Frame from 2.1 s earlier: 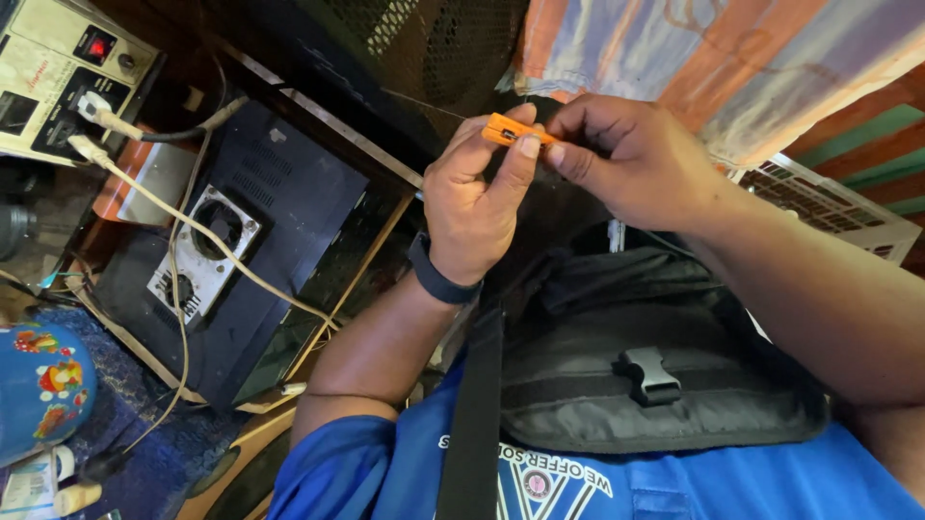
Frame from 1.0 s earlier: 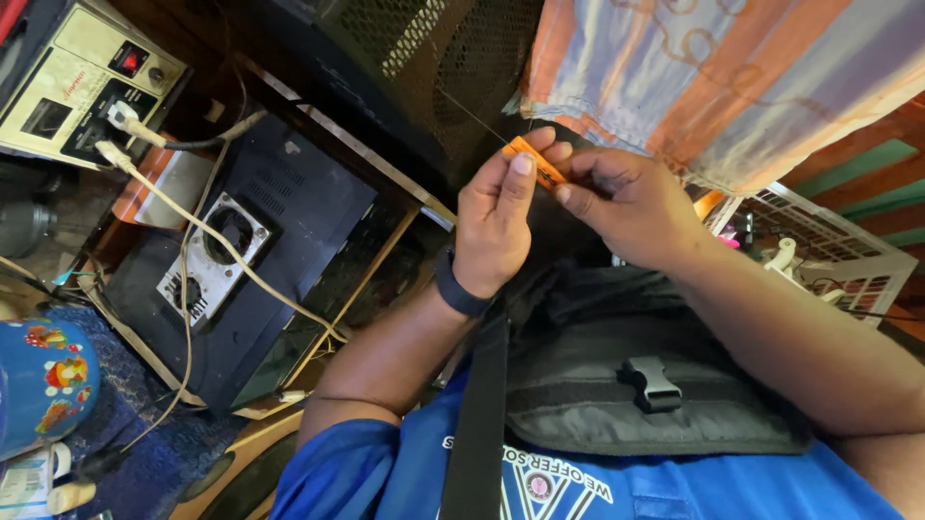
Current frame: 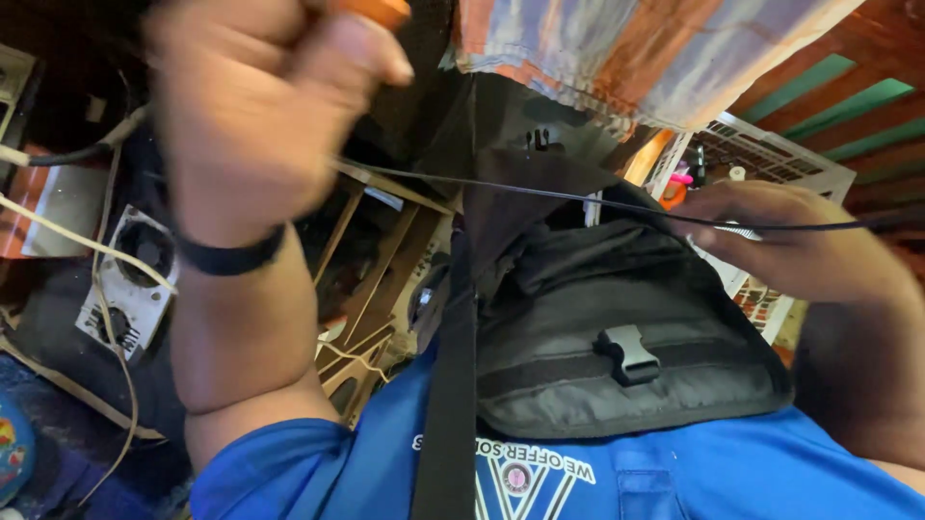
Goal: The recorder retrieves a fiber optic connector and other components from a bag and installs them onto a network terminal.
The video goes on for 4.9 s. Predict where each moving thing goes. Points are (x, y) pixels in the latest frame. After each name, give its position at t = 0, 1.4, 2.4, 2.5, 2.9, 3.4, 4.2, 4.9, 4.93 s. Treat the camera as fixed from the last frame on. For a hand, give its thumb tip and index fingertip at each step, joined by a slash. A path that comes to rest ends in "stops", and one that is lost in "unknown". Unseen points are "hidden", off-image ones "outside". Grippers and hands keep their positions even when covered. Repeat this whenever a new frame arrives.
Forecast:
orange fiber holder: (370, 10) (552, 127) (539, 122) (540, 117) (548, 120) (544, 122) (521, 121) (383, 188) (388, 187)
black fiber cleaver: hidden hidden hidden hidden hidden hidden (725, 181) (509, 112) (505, 111)
black fiber optic cable: (578, 198) (633, 211) (623, 183) (656, 171) (625, 193) (668, 207) (679, 244) (600, 227) (598, 225)
left hand: (352, 33)/(362, 49) (551, 138)/(550, 120) (540, 132)/(538, 109) (540, 130)/(539, 107) (547, 131)/(543, 109) (547, 136)/(544, 118) (519, 131)/(521, 110) (385, 196)/(397, 188) (386, 197)/(399, 191)
right hand: (702, 242)/(677, 223) (551, 228)/(544, 222) (569, 217)/(549, 207) (573, 218)/(554, 208) (583, 229)/(571, 217) (624, 260)/(629, 249) (741, 192)/(709, 168) (531, 159)/(514, 66) (525, 154)/(510, 67)

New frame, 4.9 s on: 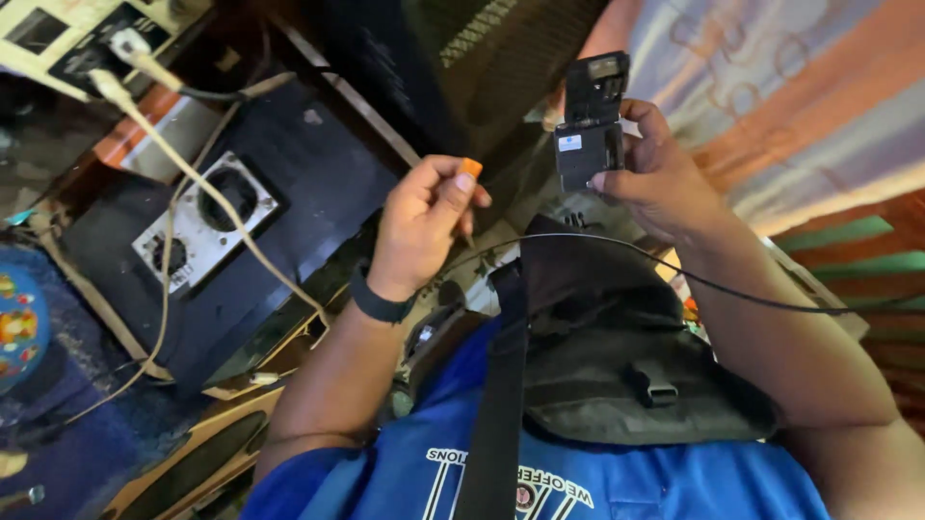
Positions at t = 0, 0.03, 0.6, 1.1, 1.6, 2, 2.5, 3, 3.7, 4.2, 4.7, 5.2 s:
orange fiber holder: (468, 169) (472, 170) (523, 193) (535, 190) (533, 191) (532, 191) (523, 186) (525, 187) (536, 195) (532, 192) (536, 199) hidden
black fiber cleaver: (590, 142) (586, 139) (541, 150) (528, 168) (526, 171) (522, 172) (512, 169) (517, 168) (527, 175) (522, 172) (525, 177) (520, 181)
black fiber optic cable: (650, 257) (648, 255) (651, 257) (714, 265) (735, 272) (736, 282) (597, 243) (611, 232) (630, 218) (652, 185) (681, 188) (687, 167)
left hand: (469, 176)/(478, 174) (469, 178)/(479, 177) (518, 200)/(498, 175) (532, 198)/(521, 164) (533, 198)/(543, 186) (529, 197)/(536, 172) (522, 194)/(525, 176) (522, 199)/(514, 164) (527, 202)/(520, 156) (531, 202)/(524, 162) (528, 210)/(522, 162) (519, 210)/(507, 149)
right hand: (598, 186)/(606, 105) (594, 181)/(602, 105) (559, 187)/(559, 111) (558, 200)/(541, 126) (558, 204)/(536, 134) (574, 203)/(565, 114) (540, 200)/(537, 128) (543, 188)/(554, 132) (571, 104)/(503, 91) (556, 188)/(564, 114) (602, 135)/(578, 91) (581, 149)/(558, 179)

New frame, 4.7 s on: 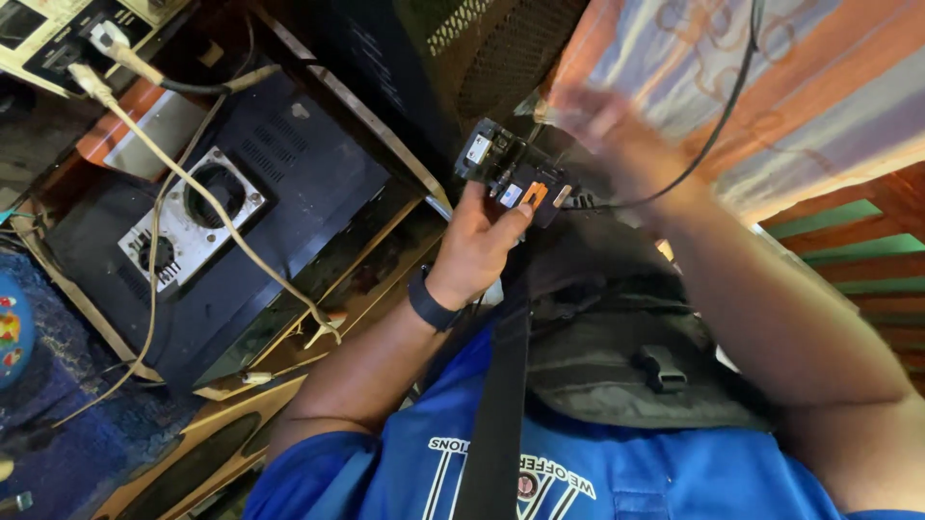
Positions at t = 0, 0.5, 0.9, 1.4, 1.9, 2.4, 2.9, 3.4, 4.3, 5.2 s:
black fiber optic cable: (679, 181) (684, 160) (674, 193) (649, 192) (640, 174) (650, 174) (638, 173) (640, 183) (657, 181) (651, 166)
left hand: (526, 208)/(518, 160) (517, 208)/(503, 147) (521, 219)/(492, 141) (519, 223)/(474, 151) (523, 216)/(475, 141) (523, 216)/(489, 134) (523, 214)/(483, 139) (542, 229)/(496, 142) (527, 220)/(488, 142) (526, 204)/(491, 130)
right hand: (597, 130)/(572, 86) (575, 145)/(554, 176) (563, 202)/(567, 91) (558, 199)/(583, 150) (578, 193)/(581, 144) (571, 200)/(562, 139) (568, 209)/(557, 140) (550, 247)/(568, 140) (575, 196)/(562, 142) (580, 176)/(586, 152)

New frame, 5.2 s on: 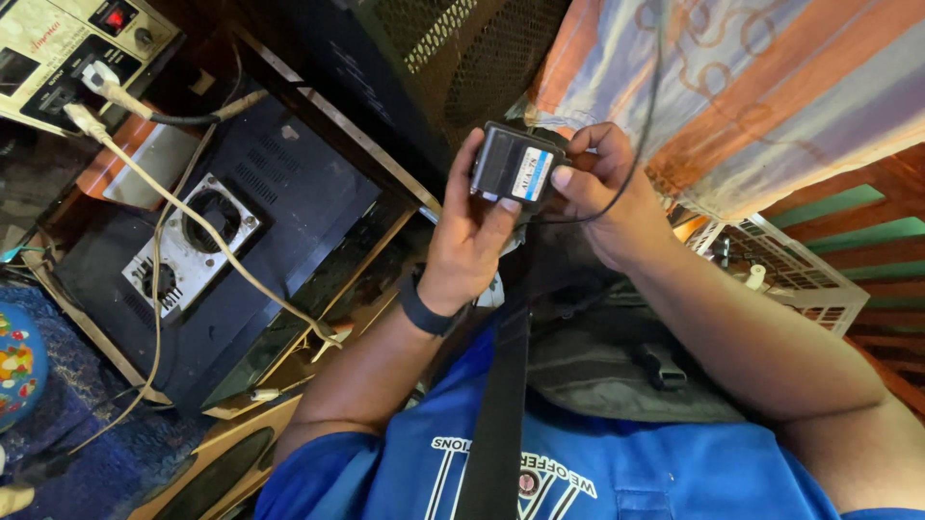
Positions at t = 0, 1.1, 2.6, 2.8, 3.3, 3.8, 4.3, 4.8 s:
orange fiber holder: hidden hidden hidden hidden (517, 195) (536, 185) (527, 182) (506, 113)
black fiber cleaver: (517, 165) (524, 169) (522, 170) (522, 173) (516, 176) (532, 162) (572, 135) (601, 148)
black fiber optic cable: (636, 162) (639, 160) (639, 163) (638, 164) (643, 161) (646, 151) (634, 131) (615, 89)
left hand: (514, 204)/(477, 133) (521, 208)/(482, 135) (520, 209)/(467, 134) (519, 210)/(471, 134) (517, 209)/(507, 171) (528, 200)/(517, 177) (517, 199)/(530, 218) (526, 112)/(539, 125)
right hand: (566, 174)/(572, 150) (568, 186)/(580, 164) (571, 188)/(566, 167) (578, 194)/(577, 134) (572, 204)/(556, 138) (570, 183)/(568, 130) (599, 150)/(606, 120) (634, 150)/(620, 116)

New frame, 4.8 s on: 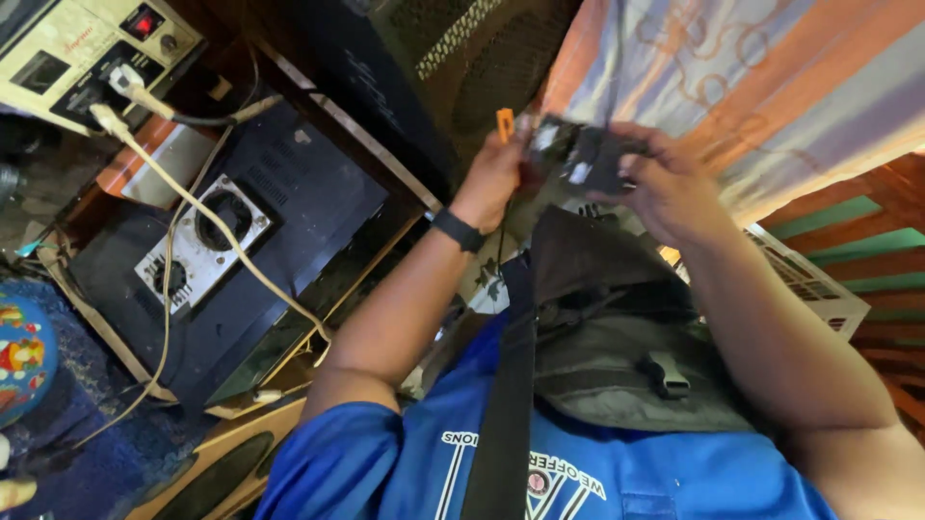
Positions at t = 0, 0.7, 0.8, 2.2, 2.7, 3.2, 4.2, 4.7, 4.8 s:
orange fiber holder: (504, 126) (488, 133) (481, 138) (297, 278) (254, 237) (393, 167) (435, 172) (352, 216) (339, 222)
black fiber cleaver: (597, 157) (544, 154) (536, 158) (314, 194) stops
black fiber optic cable: (610, 101) (597, 109) (573, 96) (534, 81) (560, 118) (659, 137) (650, 132) (668, 148) (667, 148)
left hand: (524, 124)/(536, 137) (520, 122)/(536, 141) (515, 127)/(515, 145) (333, 278)/(350, 272) (301, 244)/(320, 227) (428, 171)/(438, 148) (463, 194)/(453, 152) (320, 190)/(310, 184) (308, 221)/(302, 222)
right hand: (629, 160)/(615, 127) (577, 155)/(557, 119) (560, 161)/(544, 116) (315, 191)/(311, 167) (340, 223)/(347, 204) (462, 203)/(474, 189) (474, 197)/(475, 180) (513, 172)/(505, 169) (506, 180)/(497, 177)

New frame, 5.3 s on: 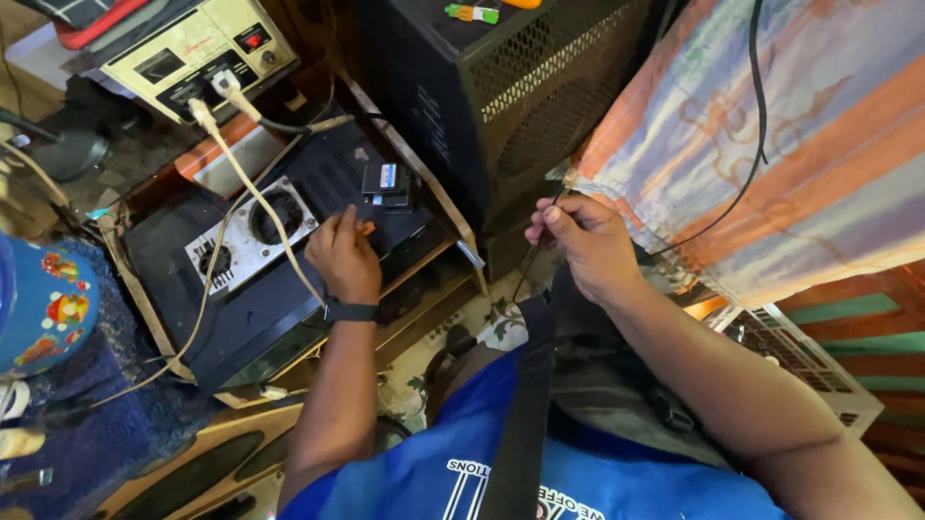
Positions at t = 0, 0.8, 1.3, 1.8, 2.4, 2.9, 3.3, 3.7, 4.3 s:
orange fiber holder: (364, 228) (385, 212) stops
black fiber optic cable: (730, 208) (641, 242) (622, 272) (636, 276) (659, 282) (656, 286) (666, 281) stops
green fiber optic connector: (471, 14) (471, 14) (502, 34) (626, 273) (622, 264) (604, 245) (605, 237) (611, 240) (615, 243)
left hand: (360, 224)/(356, 211) (478, 93)/(476, 83) (489, 46)/(490, 52) (618, 271)/(621, 262) (629, 272)/(631, 263) (589, 238)/(611, 225) (587, 229)/(609, 221) (594, 231)/(616, 226) (598, 236)/(620, 228)
right hand: (555, 214)/(544, 211) (647, 258)/(644, 250) (630, 286)/(626, 273) (629, 294)/(635, 269) (638, 290)/(650, 272) (658, 301)/(658, 281) (671, 296)/(676, 285) (667, 295)/(673, 283) (664, 291)/(670, 279)

